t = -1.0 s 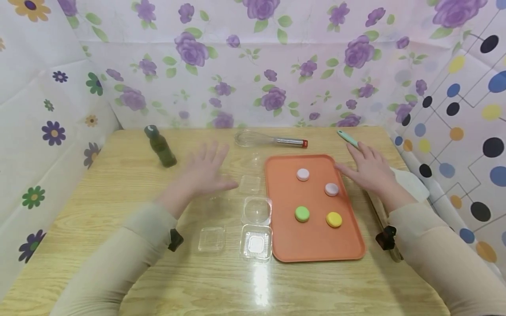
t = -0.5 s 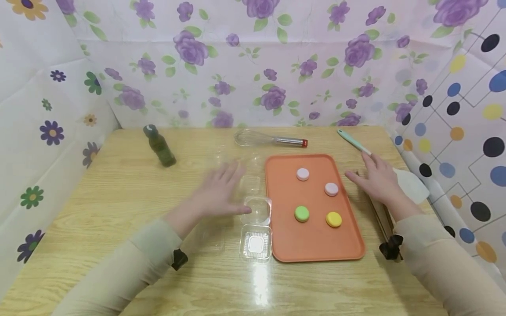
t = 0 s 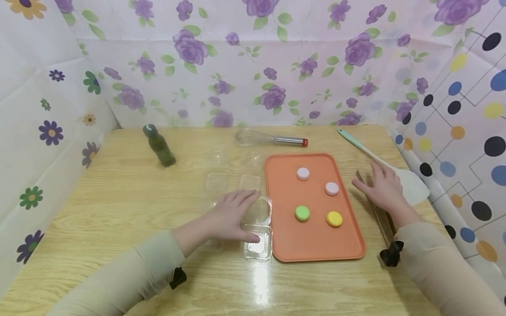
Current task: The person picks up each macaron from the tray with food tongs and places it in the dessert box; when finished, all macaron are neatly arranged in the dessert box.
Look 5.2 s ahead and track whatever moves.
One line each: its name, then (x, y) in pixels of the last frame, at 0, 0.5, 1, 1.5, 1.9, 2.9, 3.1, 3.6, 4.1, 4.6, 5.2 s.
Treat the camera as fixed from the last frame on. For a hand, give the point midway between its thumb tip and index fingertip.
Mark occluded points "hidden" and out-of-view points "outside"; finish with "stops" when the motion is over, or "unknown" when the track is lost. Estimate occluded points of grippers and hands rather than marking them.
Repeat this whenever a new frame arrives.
metal food tongs: (382, 215) (382, 215) (379, 211) (375, 211) (377, 213) (386, 222) (386, 222) (366, 215) (330, 218) (309, 225) (309, 227)
yellow macaron: (334, 219) (334, 219) (334, 219) (334, 219) (334, 219) (334, 219) (334, 218) (314, 214) (280, 223) (261, 235) (258, 239)
left hand: (257, 213) (256, 231) (254, 236) (253, 238) stops
right hand: (357, 170) (363, 177) (356, 177) (340, 183) (334, 196) (337, 219) (338, 219) (319, 215) (288, 222) (269, 232) (267, 236)

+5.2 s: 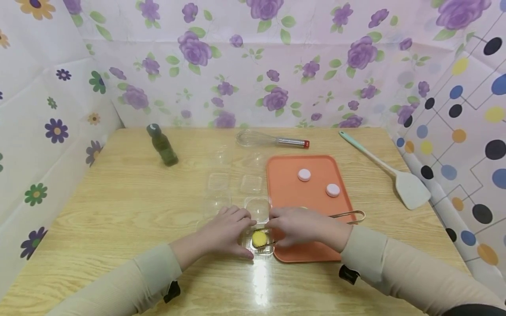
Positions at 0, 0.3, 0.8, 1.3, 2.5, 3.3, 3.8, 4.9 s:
metal food tongs: (310, 227) (310, 227) (330, 220) (349, 214) (343, 202) (305, 179) (296, 177) (310, 176)
green macaron: (303, 214) (303, 214) (303, 214) (303, 214) (295, 199) (264, 173) (255, 178) (253, 182)
left hand: (251, 238) (251, 238) (252, 227) (248, 188) (247, 177) (247, 177) (249, 176) (243, 171)
right hand: (269, 235) (268, 236) (286, 222) (304, 213) (299, 200) (267, 177) (260, 181) (270, 174)

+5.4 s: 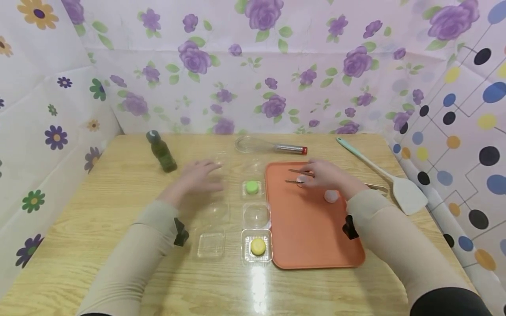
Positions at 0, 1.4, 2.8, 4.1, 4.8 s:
metal food tongs: (338, 183) (340, 182) (266, 180) (259, 184) (295, 183)
pale pink macaron: (301, 181) (292, 174) (223, 179) (215, 184) (216, 186)
left hand: (221, 174) (213, 180) stops
right hand: (296, 177) (299, 179) (232, 181) (226, 184) (258, 182)

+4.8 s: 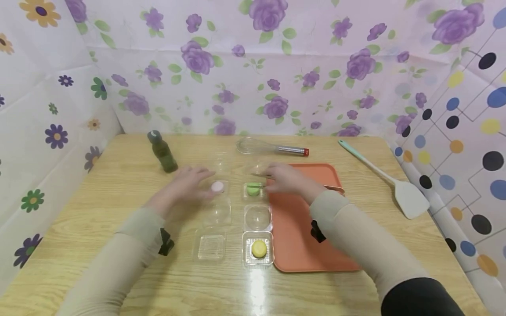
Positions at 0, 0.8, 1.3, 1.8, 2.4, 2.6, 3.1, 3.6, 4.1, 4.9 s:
metal food tongs: (296, 185) (354, 199) (370, 208) (380, 213) (360, 205) (346, 202) (314, 202) (289, 213) (266, 222) (258, 229)
pale pink macaron: (333, 198) (333, 198) (333, 198) (333, 198) (313, 193) (297, 196) (268, 205) (244, 222) (222, 237) (214, 243)
left hand: (213, 183) (214, 219) (210, 236) (209, 243) stops
right hand: (260, 183) (310, 191) (329, 197) (336, 201) (316, 197) (302, 198) (274, 206) (252, 221) (230, 234) (219, 239)

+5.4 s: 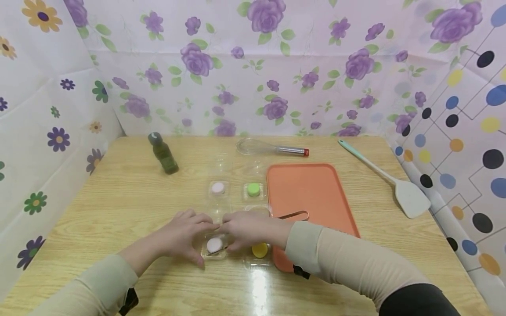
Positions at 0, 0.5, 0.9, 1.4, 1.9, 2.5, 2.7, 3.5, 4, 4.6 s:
metal food tongs: (259, 230) (274, 224) (300, 216) (336, 211) (364, 212) (380, 215) (383, 215) (385, 219) stops
left hand: (210, 243) (211, 242) (210, 243) (212, 240) (221, 230) (223, 226) (223, 224) (231, 220) (240, 215) (243, 214)
right hand: (222, 240) (239, 231) (262, 216) (293, 203) (323, 194) (349, 185) (352, 185) (352, 188) (316, 190) (272, 212)

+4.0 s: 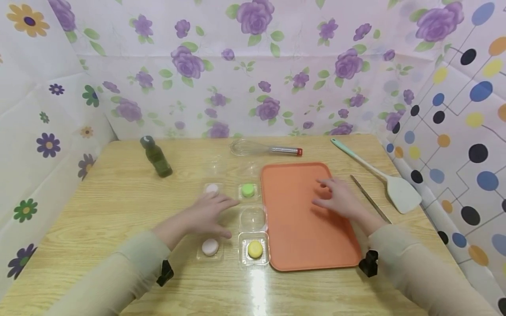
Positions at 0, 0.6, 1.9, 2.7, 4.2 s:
left hand: (234, 216) (237, 214) (239, 214) (241, 206) (242, 208)
right hand: (310, 189) (266, 212) (260, 212) (260, 204) (255, 197)

